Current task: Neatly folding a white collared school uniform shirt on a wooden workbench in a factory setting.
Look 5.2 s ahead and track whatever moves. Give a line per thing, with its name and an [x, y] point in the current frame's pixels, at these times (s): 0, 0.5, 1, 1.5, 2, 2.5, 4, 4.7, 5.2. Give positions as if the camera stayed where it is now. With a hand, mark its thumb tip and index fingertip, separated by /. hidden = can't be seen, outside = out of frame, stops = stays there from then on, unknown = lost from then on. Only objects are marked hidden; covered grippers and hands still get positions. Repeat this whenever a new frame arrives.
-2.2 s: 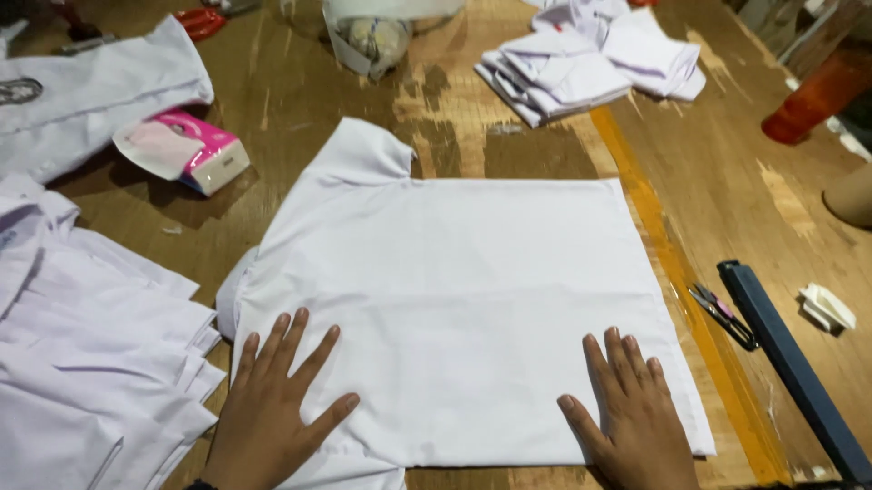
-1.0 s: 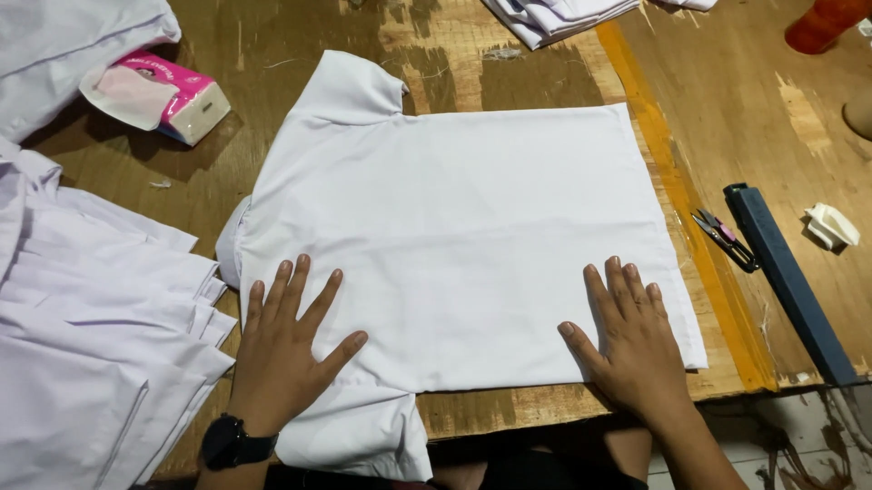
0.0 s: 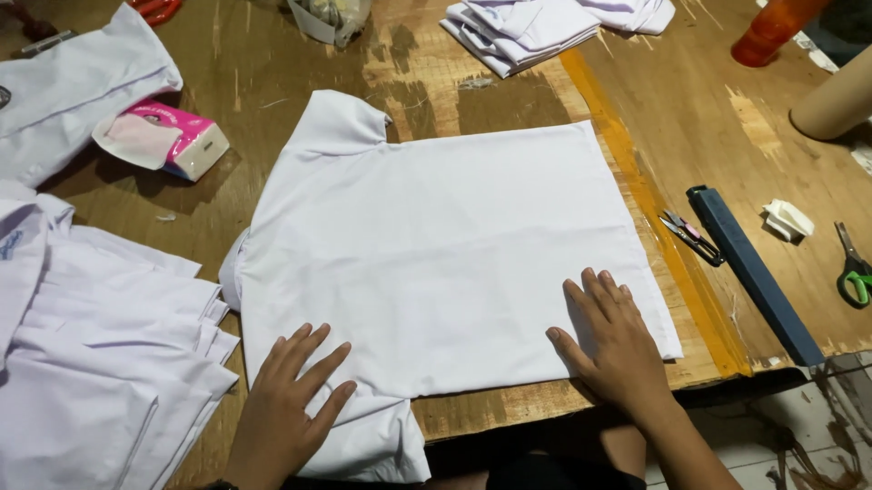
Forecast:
white collared uniform shirt: [429, 261] [429, 261] [429, 261] [424, 265] [423, 244] [426, 218] [427, 213] [414, 211] [416, 212]
left hand: [350, 387]/[349, 349] [354, 472]/[348, 454] [289, 462]/[341, 430] [269, 441]/[302, 391] [243, 382]/[272, 335] [261, 263]/[240, 246] [430, 238]/[411, 189] [266, 288]/[249, 285] [281, 279]/[262, 287]
right hand: [553, 335]/[566, 282] [608, 394]/[597, 368] [568, 381]/[554, 360] [611, 377]/[595, 354] [670, 309]/[657, 292] [644, 205]/[642, 210] [556, 215]/[563, 194] [614, 232]/[636, 217] [620, 224]/[628, 248]

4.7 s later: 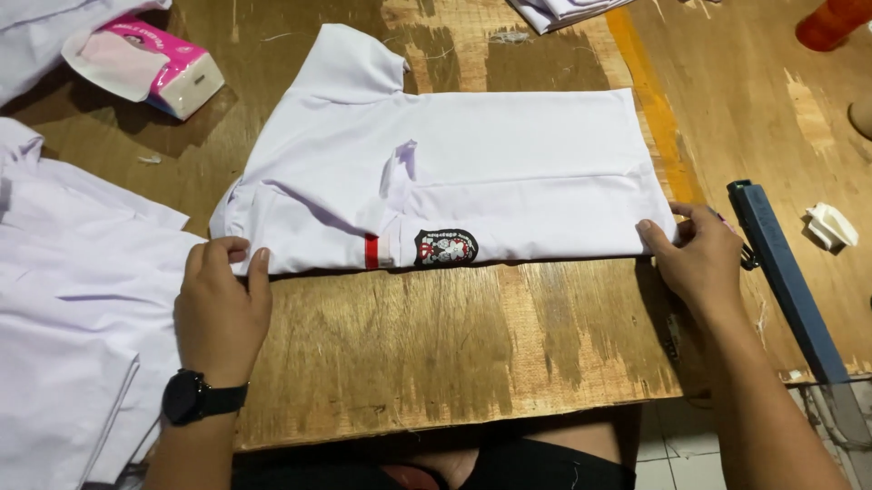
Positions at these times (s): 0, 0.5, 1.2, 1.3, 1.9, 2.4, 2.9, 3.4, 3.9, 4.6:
white collared uniform shirt: [429, 181] [431, 182] [431, 195] [431, 195] [432, 202] [430, 199] [430, 199] [430, 201] [436, 202] [436, 198]
left hand: [261, 254]/[242, 249] [277, 244]/[256, 251] [258, 269]/[222, 249] [252, 267]/[229, 272] [260, 282]/[224, 242] [476, 333]/[455, 244] [491, 328]/[458, 243] [299, 271]/[323, 215] [304, 244]/[322, 212] [304, 193]/[280, 154]
right hand: [644, 225]/[669, 210] [653, 216]/[656, 243] [665, 243]/[671, 264] [673, 247]/[676, 272] [662, 251]/[678, 248] [461, 281]/[472, 229] [599, 240]/[645, 213] [474, 253]/[456, 217] [331, 285]/[368, 240] [398, 186]/[398, 144]

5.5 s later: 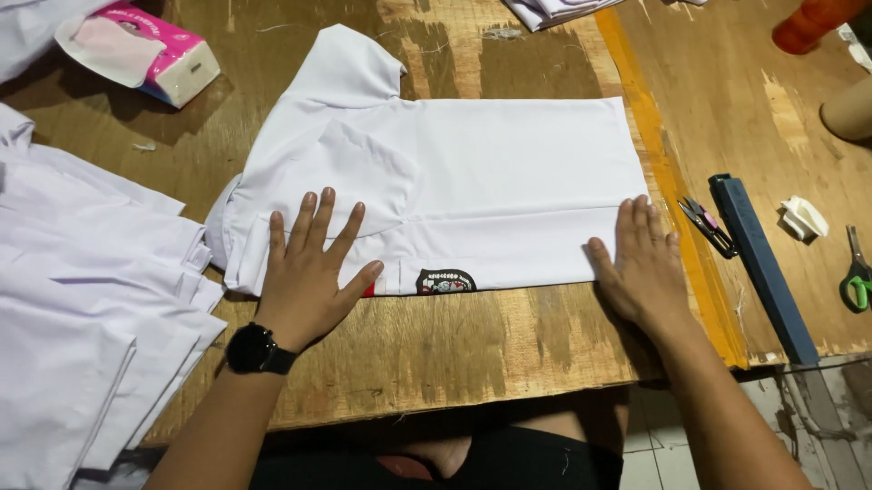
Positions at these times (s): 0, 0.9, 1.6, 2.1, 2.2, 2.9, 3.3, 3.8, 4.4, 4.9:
left hand: [381, 265]/[360, 207] [241, 259]/[227, 280] [445, 280]/[427, 212] [363, 241]/[320, 186] [363, 238]/[320, 185] [307, 181]/[308, 165] [295, 184]/[304, 175] [273, 188]/[281, 190] [335, 256]/[326, 194] [396, 267]/[373, 208]
right hand: [590, 238]/[624, 208] [652, 233]/[680, 215] [556, 246]/[586, 205] [399, 190]/[426, 157] [395, 184]/[416, 165] [382, 224]/[392, 168] [386, 221]/[416, 181] [395, 228]/[378, 232] [329, 255]/[340, 201] [560, 229]/[603, 197]

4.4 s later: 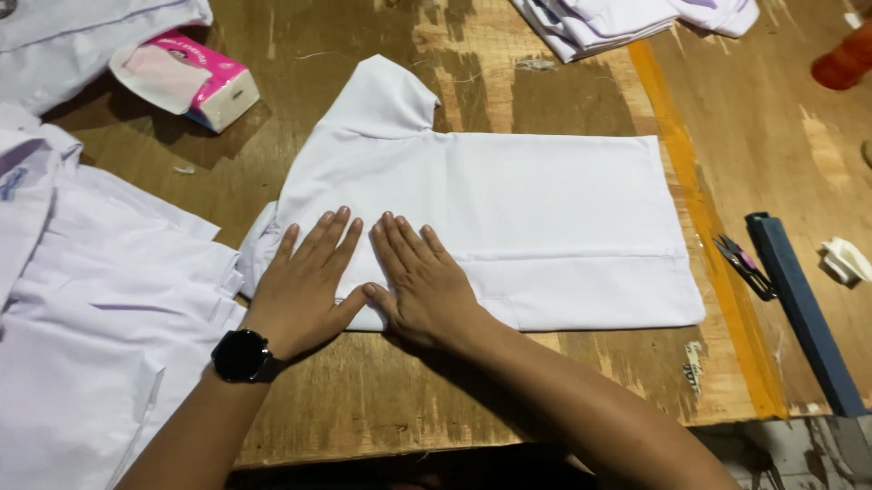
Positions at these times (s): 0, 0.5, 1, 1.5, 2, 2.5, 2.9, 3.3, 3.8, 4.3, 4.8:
white collared uniform shirt: [463, 229] [466, 232] [472, 229] [466, 227] [464, 223] [464, 222] [471, 232] [471, 257] [470, 262] [470, 260] [464, 253]
left hand: [368, 288]/[360, 225] [429, 303]/[406, 241] [386, 239]/[373, 209] [396, 186]/[361, 141] [319, 142]/[303, 125] [329, 154]/[316, 133] [312, 160]/[313, 140] [291, 269]/[306, 240] [324, 218]/[312, 227] [319, 250]/[297, 263] [274, 177]/[275, 195]
right hand: [363, 288]/[374, 232] [595, 268]/[638, 235] [602, 255]/[642, 216] [572, 183]/[606, 155] [617, 157]/[632, 128] [630, 164]/[640, 133] [682, 186]/[674, 176] [696, 240]/[665, 226] [419, 210]/[432, 236] [412, 251]/[432, 258] [528, 259]/[533, 231]

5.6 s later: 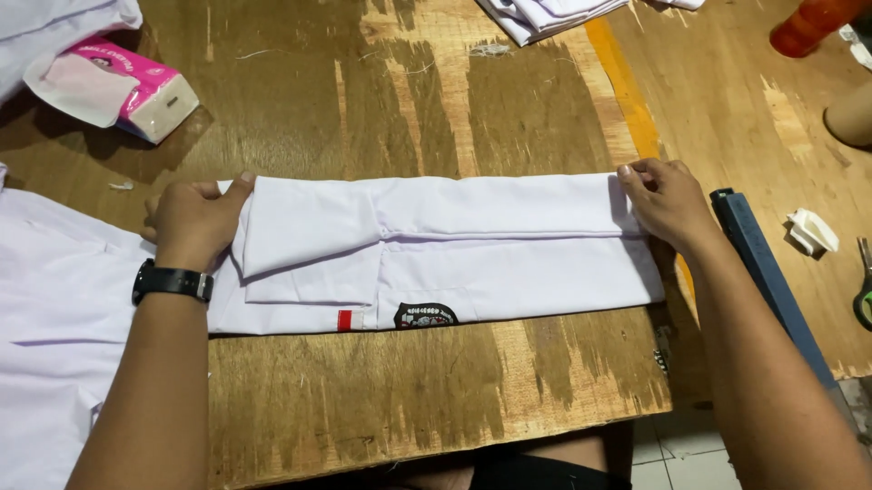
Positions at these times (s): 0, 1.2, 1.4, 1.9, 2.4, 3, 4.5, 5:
left hand: [252, 174]/[236, 199] [339, 265]/[345, 208] [382, 243]/[375, 190] [442, 261]/[426, 199] [260, 193]/[294, 153] [223, 183]/[226, 179] [320, 243]/[294, 189] [366, 244]/[370, 199]
right hand: [624, 169]/[627, 171] [658, 200]/[640, 192] [556, 219]/[556, 191] [488, 212]/[514, 173] [474, 214]/[509, 156] [353, 264]/[341, 220] [355, 236]/[378, 193] [444, 202]/[483, 170]

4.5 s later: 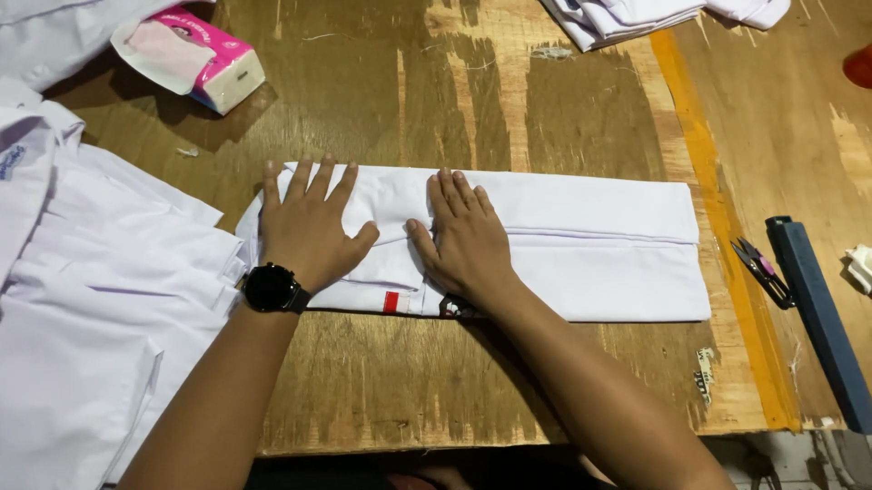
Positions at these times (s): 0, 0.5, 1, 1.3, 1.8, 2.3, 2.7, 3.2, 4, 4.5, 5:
white collared uniform shirt: [477, 245] [474, 246] [470, 246] [473, 246] [476, 246] [477, 245] [490, 244] [595, 253] [492, 245] [492, 250] [479, 250]
left hand: [373, 226]/[352, 171] [419, 231]/[425, 187] [418, 231]/[422, 190] [487, 278]/[486, 216] [499, 260]/[516, 227] [497, 261]/[516, 228] [540, 269]/[544, 224] [620, 290]/[628, 241] [440, 193]/[434, 214] [417, 207]/[396, 166] [400, 214]/[417, 201]
right hand: [409, 222]/[432, 182] [501, 198]/[538, 170] [649, 205]/[683, 174] [660, 235]/[698, 244] [665, 237]/[694, 248] [694, 224]/[679, 247] [724, 230]/[690, 235] [819, 179]/[790, 173] [391, 266]/[437, 198] [593, 327]/[651, 258] [599, 322]/[572, 269]

